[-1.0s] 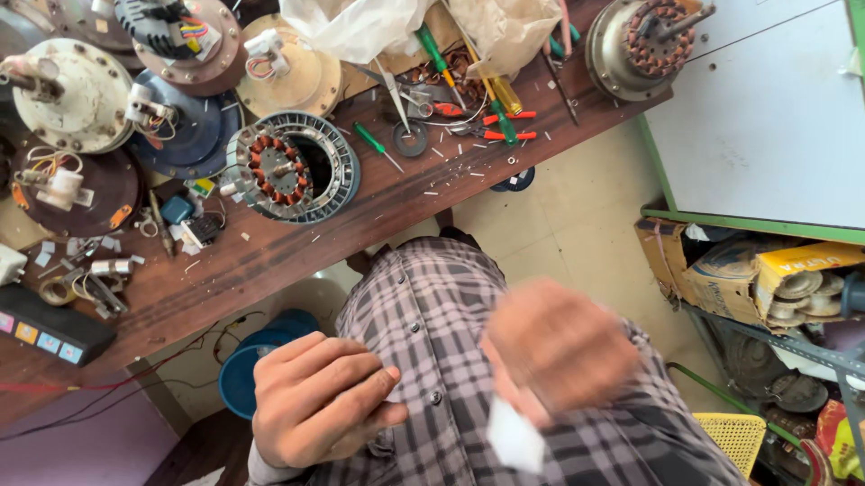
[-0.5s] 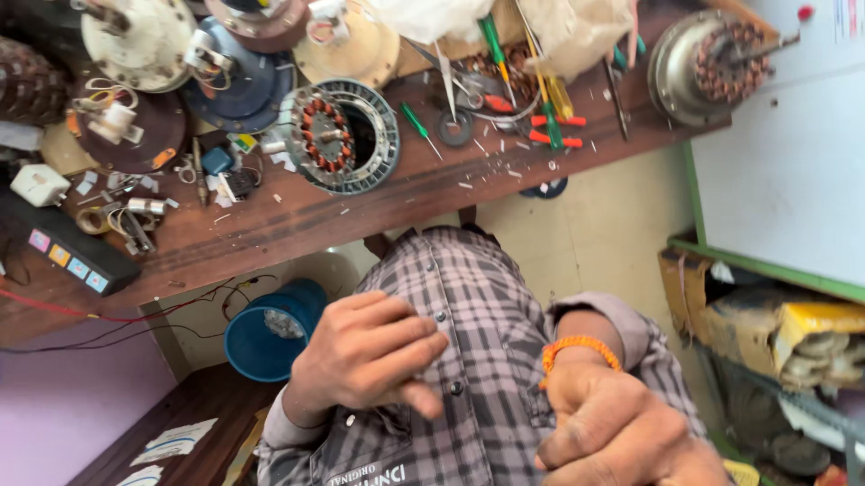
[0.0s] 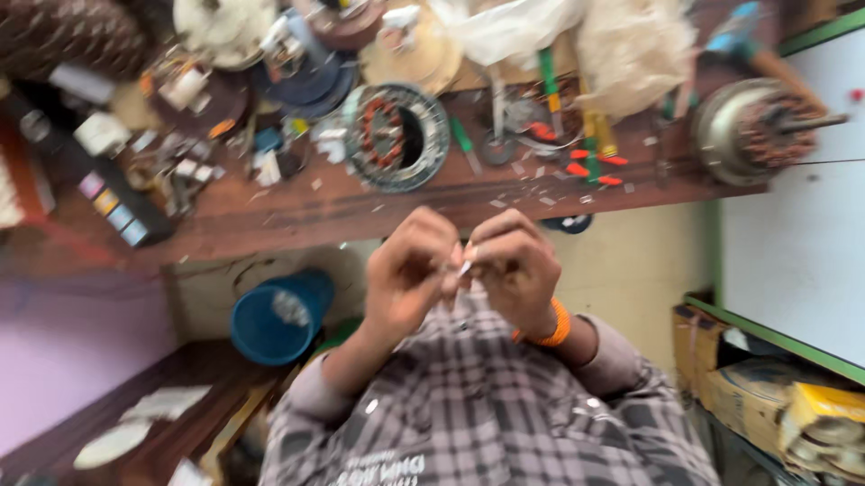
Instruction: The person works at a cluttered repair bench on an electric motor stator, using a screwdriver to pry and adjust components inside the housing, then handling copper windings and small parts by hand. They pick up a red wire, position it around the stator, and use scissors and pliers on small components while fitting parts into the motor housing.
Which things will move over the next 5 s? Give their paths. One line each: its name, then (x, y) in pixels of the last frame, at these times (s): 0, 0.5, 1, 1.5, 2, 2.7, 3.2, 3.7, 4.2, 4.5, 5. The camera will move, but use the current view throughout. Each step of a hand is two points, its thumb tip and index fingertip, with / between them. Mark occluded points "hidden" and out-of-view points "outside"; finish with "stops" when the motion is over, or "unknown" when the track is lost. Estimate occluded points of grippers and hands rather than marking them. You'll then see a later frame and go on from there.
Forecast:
small white insulation paper piece: (464, 269) (455, 245) (410, 224) (388, 217) (391, 198) (396, 141) (422, 177) (417, 201) (418, 201) (411, 199) (409, 200)
metal scissors: (497, 89) (497, 89) (497, 89) (497, 89) (577, 100) (423, 188) (475, 218) (453, 237) stops
left hand: (457, 274)/(456, 254) (449, 244)/(449, 237) (408, 228)/(405, 212) (386, 221)/(389, 218) (385, 198)/(396, 199) (385, 142)/(394, 133) (408, 172)/(413, 169) (404, 197)/(407, 196) (406, 197)/(409, 196) (399, 193)/(404, 194) (397, 192)/(403, 192)
right hand: (466, 252)/(473, 250) (464, 240)/(467, 236) (517, 79)/(505, 43) (513, 104)/(509, 60) (567, 107)/(561, 99) (451, 222)/(449, 192) (495, 285)/(456, 251) (488, 312)/(455, 278) (491, 310)/(458, 276) (485, 306)/(460, 272) (484, 300)/(468, 276)

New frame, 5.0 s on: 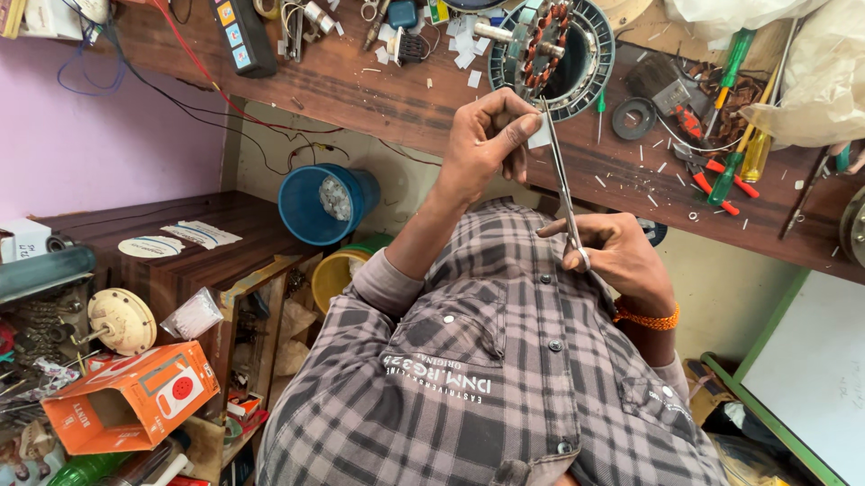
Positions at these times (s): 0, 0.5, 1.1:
small white insulation paper piece: (539, 132) (526, 119) (554, 172)
metal scissors: (562, 185) (615, 171) (612, 128)
left hand: (533, 118)/(535, 122) (523, 105)/(540, 94) (543, 169)/(542, 126)
right hand: (557, 266)/(548, 237) (588, 208)/(606, 184) (596, 162)/(586, 152)

